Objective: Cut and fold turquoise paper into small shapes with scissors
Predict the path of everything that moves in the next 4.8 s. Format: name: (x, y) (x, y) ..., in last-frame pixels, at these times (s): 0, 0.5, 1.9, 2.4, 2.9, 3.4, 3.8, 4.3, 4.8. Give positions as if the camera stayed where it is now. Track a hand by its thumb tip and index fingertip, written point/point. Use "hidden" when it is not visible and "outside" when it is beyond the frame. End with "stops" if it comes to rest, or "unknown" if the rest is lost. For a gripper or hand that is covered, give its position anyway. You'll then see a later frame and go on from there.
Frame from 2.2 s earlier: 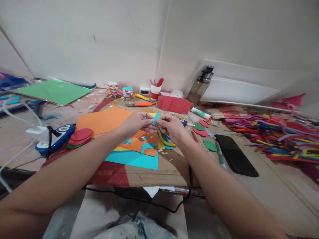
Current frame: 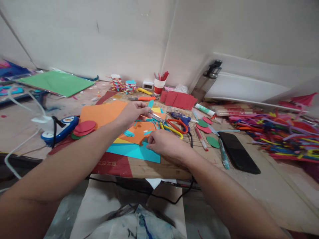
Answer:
bunch of small turquoise paper pieces: (151, 104) (153, 107) (150, 103) (152, 106) (157, 119) (145, 103) (147, 104) (149, 104) (156, 108)
left hand: (153, 108)/(150, 110) (155, 110)/(150, 112) (152, 108)/(148, 107) (154, 111)/(150, 109) (159, 124)/(154, 123) (147, 106)/(142, 106) (148, 107)/(143, 107) (151, 108)/(146, 108) (159, 113)/(157, 113)
right hand: (151, 146)/(152, 149) (156, 120)/(160, 120) (152, 134)/(153, 134) (156, 138)/(156, 139) (161, 120)/(161, 120) (147, 133)/(144, 132) (148, 136)/(146, 136) (153, 119)/(155, 118) (157, 113)/(159, 114)

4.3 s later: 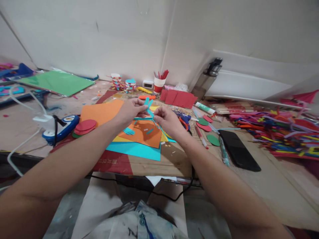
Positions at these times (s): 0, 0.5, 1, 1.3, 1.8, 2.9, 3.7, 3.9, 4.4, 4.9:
long turquoise paper strip: (142, 119) (142, 119) (142, 119) (142, 119) (142, 119) (142, 119) (142, 119) (142, 119) (140, 120) (135, 122)
bunch of small turquoise paper pieces: (149, 103) (155, 106) (144, 98) (146, 102) (154, 116) (151, 123) (151, 136) stops
left hand: (151, 107)/(146, 106) (158, 111)/(156, 112) (146, 101)/(144, 103) (146, 107)/(145, 109) (153, 117)/(154, 120) (153, 130)/(151, 130) (137, 121)/(137, 121) (137, 120)/(137, 119) (137, 119)/(136, 119) (136, 116)/(133, 117)
right hand: (153, 118)/(155, 117) (157, 111)/(159, 112) (153, 129)/(151, 130) (156, 129)/(154, 130) (161, 116)/(159, 118) (155, 129)/(154, 127) (151, 134)/(153, 133) (151, 132)/(154, 133) (152, 131)/(154, 132) (152, 128)/(154, 130)

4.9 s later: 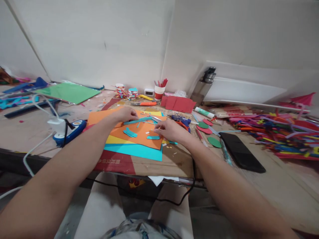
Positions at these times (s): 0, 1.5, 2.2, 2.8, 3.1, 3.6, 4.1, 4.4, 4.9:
yellow and red handled scissors: (165, 125) (165, 125) (165, 125) (165, 125) (165, 126) (165, 119) (166, 115) (162, 118) (160, 118)
long turquoise paper strip: (138, 121) (171, 103) (154, 106) (156, 104) (143, 98) (137, 93) (134, 90) (134, 90) (136, 92)
left hand: (138, 120)/(136, 122) (154, 103)/(149, 108) (158, 105)/(153, 106) (159, 109)/(156, 107) (148, 100)/(143, 101) (141, 97)/(138, 96) (136, 94)/(136, 92) (136, 94)/(134, 93) (139, 96)/(139, 93)
right hand: (154, 130)/(155, 133) (174, 107)/(169, 102) (164, 115)/(156, 109) (159, 115)/(160, 116) (169, 131)/(169, 125) (166, 121)/(165, 114) (159, 118)/(160, 115) (154, 123)/(158, 123) (153, 122)/(159, 124)

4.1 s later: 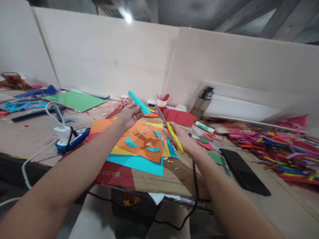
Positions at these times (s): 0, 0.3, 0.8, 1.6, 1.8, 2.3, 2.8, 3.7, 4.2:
yellow and red handled scissors: (170, 130) (166, 133) (165, 133) (164, 134) (163, 134) (163, 134) (162, 134) stops
long turquoise paper strip: (140, 104) (139, 104) (142, 106) (142, 105) (141, 105) (143, 106) (143, 106) (145, 109) (145, 109)
right hand: (161, 131)/(162, 128) (156, 136)/(159, 136) (156, 135)/(161, 137) (155, 135)/(162, 140) (155, 134)/(162, 140) (154, 134)/(161, 138) (153, 134)/(161, 140) stops

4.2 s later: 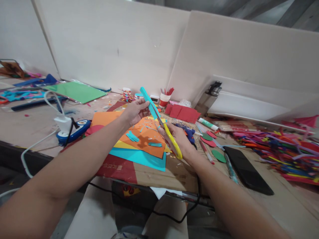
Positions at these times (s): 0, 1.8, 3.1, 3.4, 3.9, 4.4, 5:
long turquoise paper strip: (150, 103) (151, 106) (152, 109) (151, 110) (152, 110) (153, 111) (154, 112)

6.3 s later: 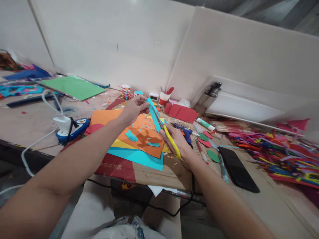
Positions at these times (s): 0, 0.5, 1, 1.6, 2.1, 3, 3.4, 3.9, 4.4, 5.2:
yellow and red handled scissors: (165, 129) (165, 130) (165, 130) (167, 130) (166, 130) (166, 129) (166, 130) (165, 131) (163, 131) (174, 123)
long turquoise paper strip: (154, 115) (153, 115) (152, 116) (156, 118) (155, 118) (155, 120) (156, 122) (155, 123) (152, 126) (158, 116)
left hand: (152, 103)/(147, 102) (150, 102)/(147, 102) (148, 102)/(146, 101) (152, 106)/(150, 104) (153, 106)/(151, 105) (154, 105)/(153, 104) (154, 104)/(148, 108) (155, 106)/(148, 109) (152, 108)/(146, 112) (153, 102)/(150, 107)
right hand: (157, 131)/(164, 136) (157, 132)/(163, 137) (159, 133)/(163, 137) (158, 131)/(164, 136) (157, 130)/(164, 137) (157, 131)/(162, 135) (157, 132)/(162, 136) (157, 132)/(161, 135) (155, 130)/(160, 137) (161, 127)/(166, 121)

